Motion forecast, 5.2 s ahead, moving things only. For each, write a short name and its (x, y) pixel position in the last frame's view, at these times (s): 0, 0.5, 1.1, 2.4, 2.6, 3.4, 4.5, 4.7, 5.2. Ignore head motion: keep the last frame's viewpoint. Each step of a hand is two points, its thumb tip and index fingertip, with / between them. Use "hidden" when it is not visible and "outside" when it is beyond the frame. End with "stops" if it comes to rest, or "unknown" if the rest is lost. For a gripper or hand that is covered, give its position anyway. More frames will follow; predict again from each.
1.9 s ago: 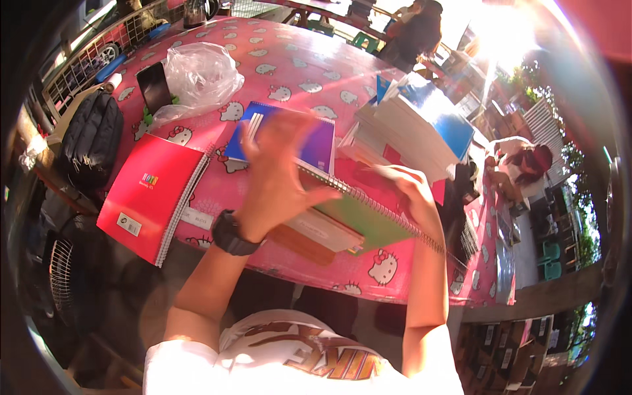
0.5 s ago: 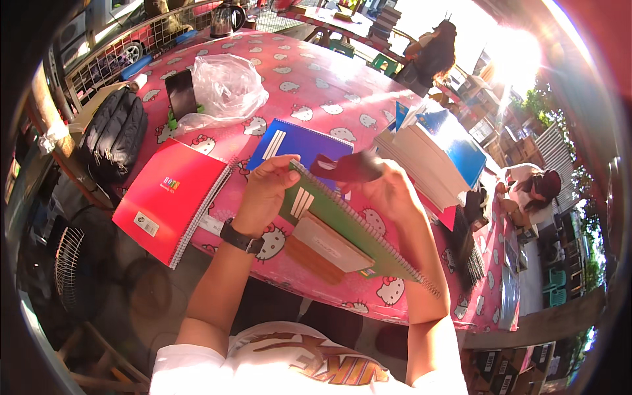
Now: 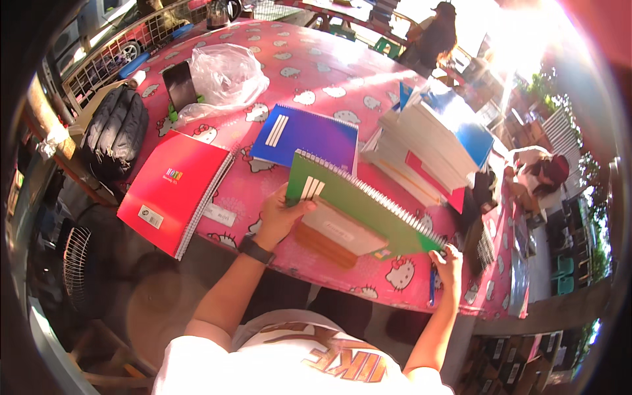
green spiral notebook: (360, 210) (368, 219) (396, 216) (171, 192) (179, 193) (170, 188) stops
dark blue notebook: (307, 140) (307, 140) (307, 140) (307, 140) (307, 140) (323, 141) (345, 110) (393, 214) (374, 211)
black rubber pad: (423, 203) (437, 241) stops
left hand: (315, 208)/(312, 192) (302, 187)/(299, 174) (308, 184)/(303, 177) (144, 159)/(145, 145) (148, 157)/(148, 145) (323, 171)/(324, 165) (307, 118)/(302, 102) (379, 276)/(405, 270) (304, 172)/(297, 150)
right hand: (435, 246)/(444, 241) (315, 193)/(317, 173) (318, 187)/(319, 179) (397, 233)/(396, 221) (410, 245)/(409, 236) (397, 272)/(399, 264) (428, 234)/(413, 227) (446, 223)/(416, 214) (401, 244)/(404, 216)

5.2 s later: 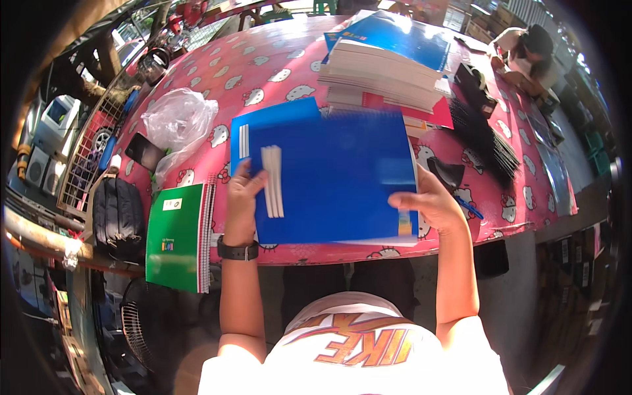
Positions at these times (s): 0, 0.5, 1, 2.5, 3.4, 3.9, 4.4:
dark blue notebook: (333, 178) (341, 120) (351, 164) (319, 175) stops
black spiral binding coil: hidden hidden hidden (486, 148) (555, 155) (455, 191) (441, 186)
left hand: (264, 170)/(255, 153) (259, 151)/(239, 125) (275, 187)/(248, 157) (288, 386)/(303, 378) (363, 267)/(351, 214) (408, 185)/(385, 163) (411, 186)/(403, 165)
right hand: (392, 196)/(386, 163) (406, 168)/(406, 155) (408, 183)/(408, 151) (463, 155)/(466, 148) (535, 162)/(530, 138) (446, 198)/(441, 177) (429, 189)/(427, 173)

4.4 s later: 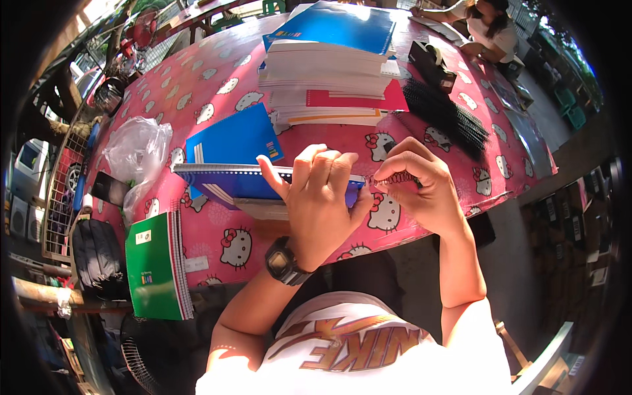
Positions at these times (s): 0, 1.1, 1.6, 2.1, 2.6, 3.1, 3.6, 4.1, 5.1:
dark blue notebook: (269, 188) (257, 189) (257, 191) (269, 194) (277, 188) (280, 187) (277, 183) (287, 182) (281, 176)
black rubber pad: hidden (400, 150) (371, 161) (379, 149) (375, 151) (331, 148) (303, 147) (279, 158) (236, 151)
black spiral binding coil: (397, 179) (385, 221) (393, 207) (384, 189) (371, 181) (365, 179) (373, 181) (338, 190) (287, 176)
left hand: (365, 183)/(353, 162) (358, 216)/(349, 190) (354, 204)/(348, 183) (329, 192)/(307, 184) (319, 187)/(292, 176) (301, 183)/(274, 166) (296, 183)/(254, 136) (221, 174)/(202, 154) (208, 169)/(191, 152)
right hand: (385, 183)/(378, 168) (390, 162)/(410, 141) (371, 172)/(374, 155) (394, 158)/(360, 151) (383, 157)/(344, 153) (333, 147)/(317, 146) (298, 152)/(298, 145) (294, 156)/(280, 157) (250, 119)/(246, 138)

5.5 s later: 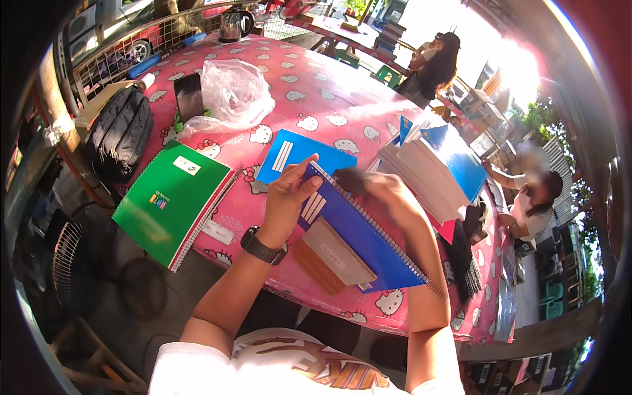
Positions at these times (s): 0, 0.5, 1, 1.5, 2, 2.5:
black rubber pad: (352, 181) (386, 218) hidden hidden hidden hidden
black spiral binding coil: (380, 229) (373, 228) (409, 238) (402, 235) (423, 250) (364, 207)
left hand: (321, 179)/(314, 154) (321, 211)/(317, 189) (316, 212)/(311, 203) (300, 191)/(300, 189) (312, 197)/(312, 193) (326, 214)/(327, 199)
right hand: (376, 173)/(354, 172) (382, 228)/(393, 208) (340, 211)/(344, 186) (310, 193)/(320, 189) (312, 197)/(324, 193) (375, 229)/(380, 211)

